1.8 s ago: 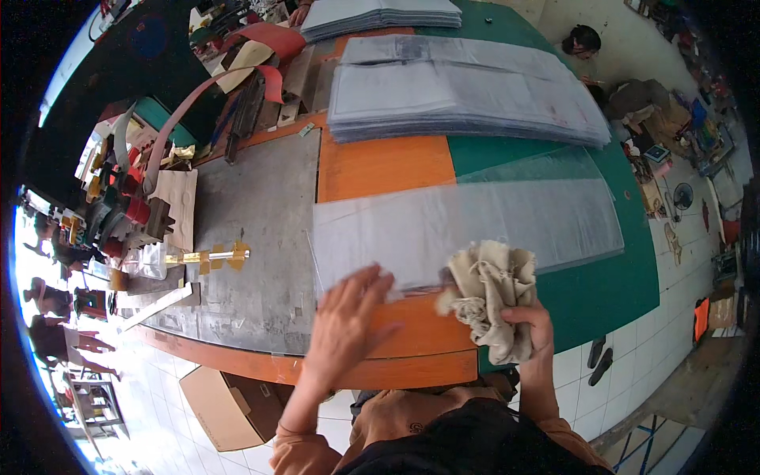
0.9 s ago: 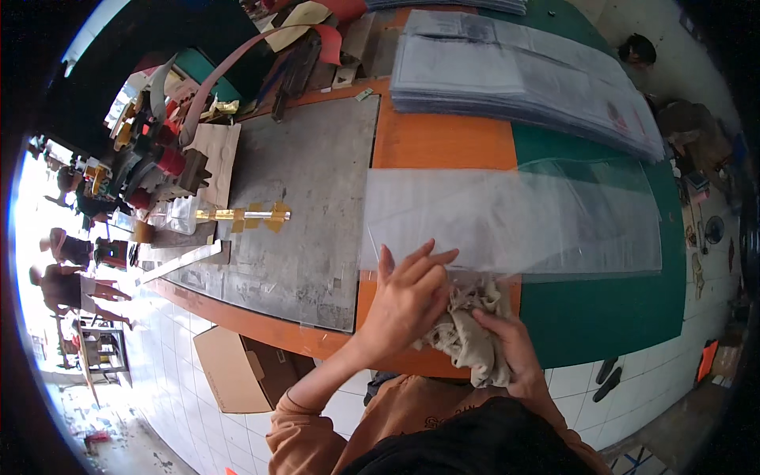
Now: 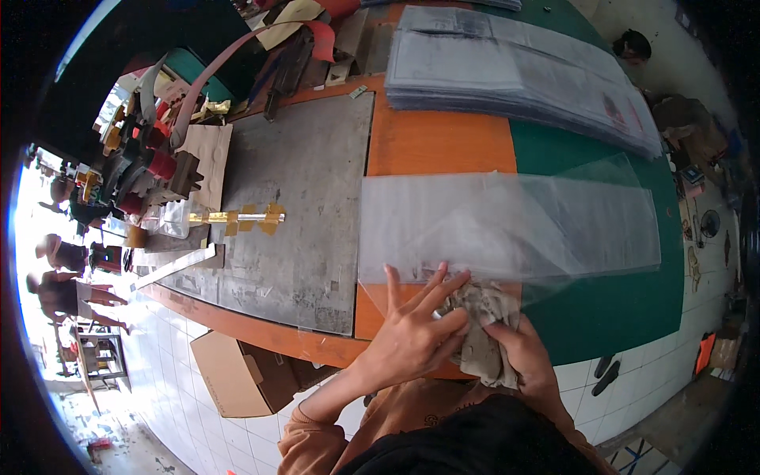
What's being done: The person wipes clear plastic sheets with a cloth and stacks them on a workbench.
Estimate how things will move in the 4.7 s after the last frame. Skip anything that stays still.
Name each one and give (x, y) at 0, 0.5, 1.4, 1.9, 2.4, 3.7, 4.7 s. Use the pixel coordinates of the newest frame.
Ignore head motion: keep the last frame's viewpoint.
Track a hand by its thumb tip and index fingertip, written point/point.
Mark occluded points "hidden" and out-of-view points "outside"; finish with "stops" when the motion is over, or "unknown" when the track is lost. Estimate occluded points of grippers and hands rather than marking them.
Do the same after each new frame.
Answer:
beige cloth rag: (487, 330) (493, 282) (444, 336) (454, 304) (454, 302) (600, 263) (473, 366)
clear plastic sheet: (499, 243) (503, 265) (496, 317) (487, 304) (504, 295) (463, 287) (498, 268)
left hand: (458, 331)/(452, 326) (495, 367)/(485, 356) (549, 262)/(548, 268) (387, 268)/(433, 247) (414, 297)/(436, 308) (249, 244)/(240, 199) (642, 171)/(631, 168)
right hand: (484, 316)/(479, 296) (506, 286)/(497, 262) (432, 341)/(434, 312) (465, 308)/(458, 273) (466, 301)/(454, 280) (629, 263)/(614, 235) (457, 340)/(446, 324)

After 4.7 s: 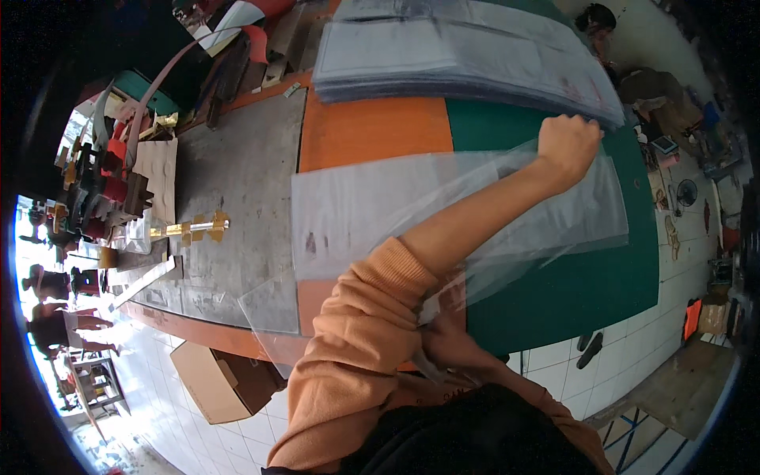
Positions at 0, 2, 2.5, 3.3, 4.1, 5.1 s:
beige cloth rag: (427, 356) (606, 237) (606, 237) (617, 231) (601, 243) (446, 204)
clear plastic sheet: (439, 255) (405, 220) (458, 25) (463, 58) stops
left hand: (599, 139)/(586, 137) (204, 264)/(205, 260) (304, 67)/(316, 44) (330, 301)/(317, 258) (326, 295)/(307, 256) (335, 315)/(321, 278)
right hand: (403, 331)/(394, 315) (566, 153)/(556, 136) (632, 90)/(618, 63) (589, 252)/(615, 219) (604, 238)/(616, 227) (454, 233)/(441, 205)

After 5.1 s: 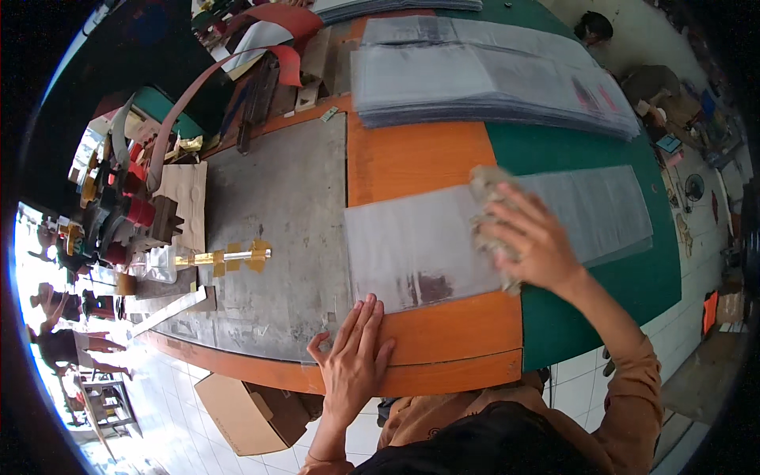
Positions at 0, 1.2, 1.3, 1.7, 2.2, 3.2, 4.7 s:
beige cloth rag: (495, 226) (565, 284) (563, 282) (561, 282) (562, 283) (623, 264) (622, 194)
clear plastic sheet: (505, 235) (505, 235) (505, 235) (512, 238) (513, 237) (501, 317) (507, 248)
left hand: (389, 341)/(376, 305) (382, 258)/(356, 212) (380, 255)/(353, 210) (376, 253)/(373, 222) (371, 255)/(370, 246) (348, 460)/(365, 434) (355, 349)/(371, 328)
right hand: (503, 253)/(492, 227) (567, 318)/(558, 272) (564, 320)/(559, 263) (556, 320)/(560, 256) (555, 318)/(561, 259) (643, 257)/(663, 228) (622, 215)/(622, 198)

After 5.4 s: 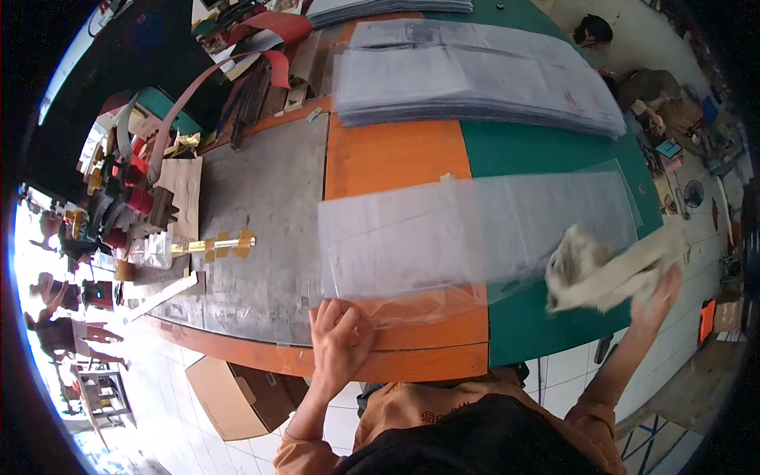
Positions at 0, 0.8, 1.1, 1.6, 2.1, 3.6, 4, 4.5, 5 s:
beige cloth rag: (600, 271) (460, 362) (462, 345) (463, 336) (452, 301) (419, 343) (407, 321) (413, 308) (404, 345)
clear plastic sheet: (481, 247) (469, 247) (466, 246) (465, 248) (476, 269) (467, 310) (468, 304) (465, 299) (460, 318)
left hand: (368, 326)/(361, 325) (414, 336)/(415, 336) (423, 352)/(419, 357) (428, 315)/(438, 277) (462, 347)/(473, 317) (386, 313)/(393, 285) (364, 314)/(345, 276) (391, 359)/(354, 293) (361, 294)/(358, 265)
right hand: (661, 265)/(656, 245) (456, 348)/(445, 330) (475, 318)/(457, 308) (470, 322)/(461, 296) (471, 315)/(447, 304) (404, 326)/(396, 272) (405, 299)/(403, 259) (432, 287)/(415, 274) (407, 343)/(381, 305)

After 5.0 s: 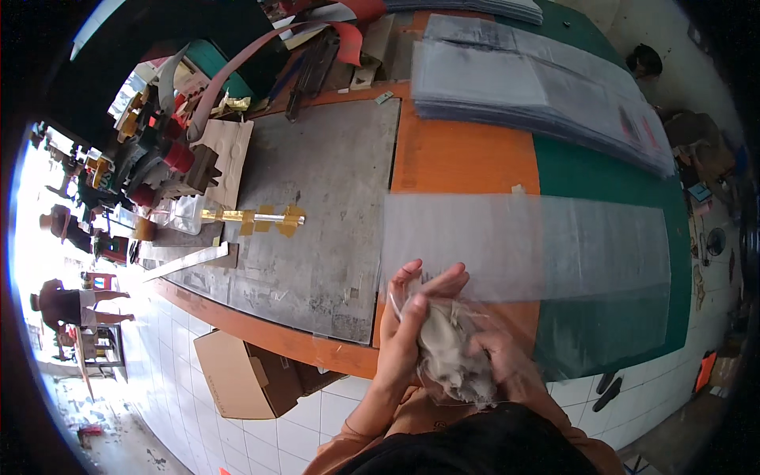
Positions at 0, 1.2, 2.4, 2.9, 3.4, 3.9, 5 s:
beige cloth rag: (454, 353) (423, 336) (546, 358) (591, 350) (589, 317) (587, 307) (524, 312)
clear plastic sheet: (517, 332) (529, 325) (504, 343) (504, 344) (501, 308) (497, 314) (515, 280)
left hand: (425, 296)/(422, 264) (391, 310)/(407, 311) (343, 327)/(347, 337) (300, 341)/(301, 351) (388, 266)/(382, 218) (640, 238)/(630, 239) (625, 199)/(615, 215)
right hand: (459, 351)/(433, 308) (439, 350)/(430, 284) (598, 339)/(573, 315) (632, 335)/(625, 316) (633, 307)/(627, 289) (625, 304)/(617, 274) (517, 334)/(514, 311)

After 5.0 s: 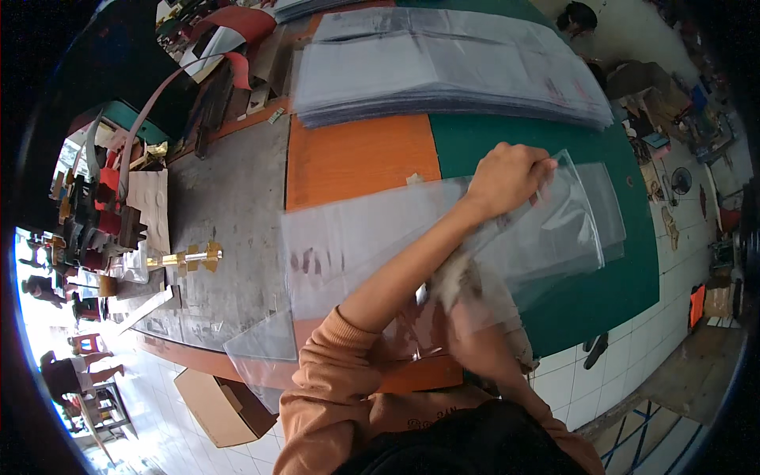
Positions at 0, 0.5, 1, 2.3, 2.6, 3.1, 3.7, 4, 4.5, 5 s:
beige cloth rag: (469, 297) (474, 351) (536, 206) (536, 206) (536, 206) (536, 206) (533, 193) stops
clear plastic sheet: (433, 273) (421, 203) (383, 104) (443, 63) (452, 72) (444, 61) stops
left hand: (553, 161)/(544, 181) (423, 48)/(434, 62) outside (296, 93)/(273, 74) (311, 93)/(284, 81) (314, 81)/(287, 70) (376, 393)/(369, 329) (355, 429)/(337, 362) (199, 468)/outside (192, 443)/(158, 467)
right hand: (454, 326)/(448, 302) (485, 386)/(451, 375) (437, 139)/(453, 104) (572, 58)/(575, 41) (595, 96)/(596, 82) (600, 87)/(611, 77) (525, 224)/(546, 164) (534, 206)/(546, 167) (541, 199)/(544, 170) (544, 197)/(544, 169)

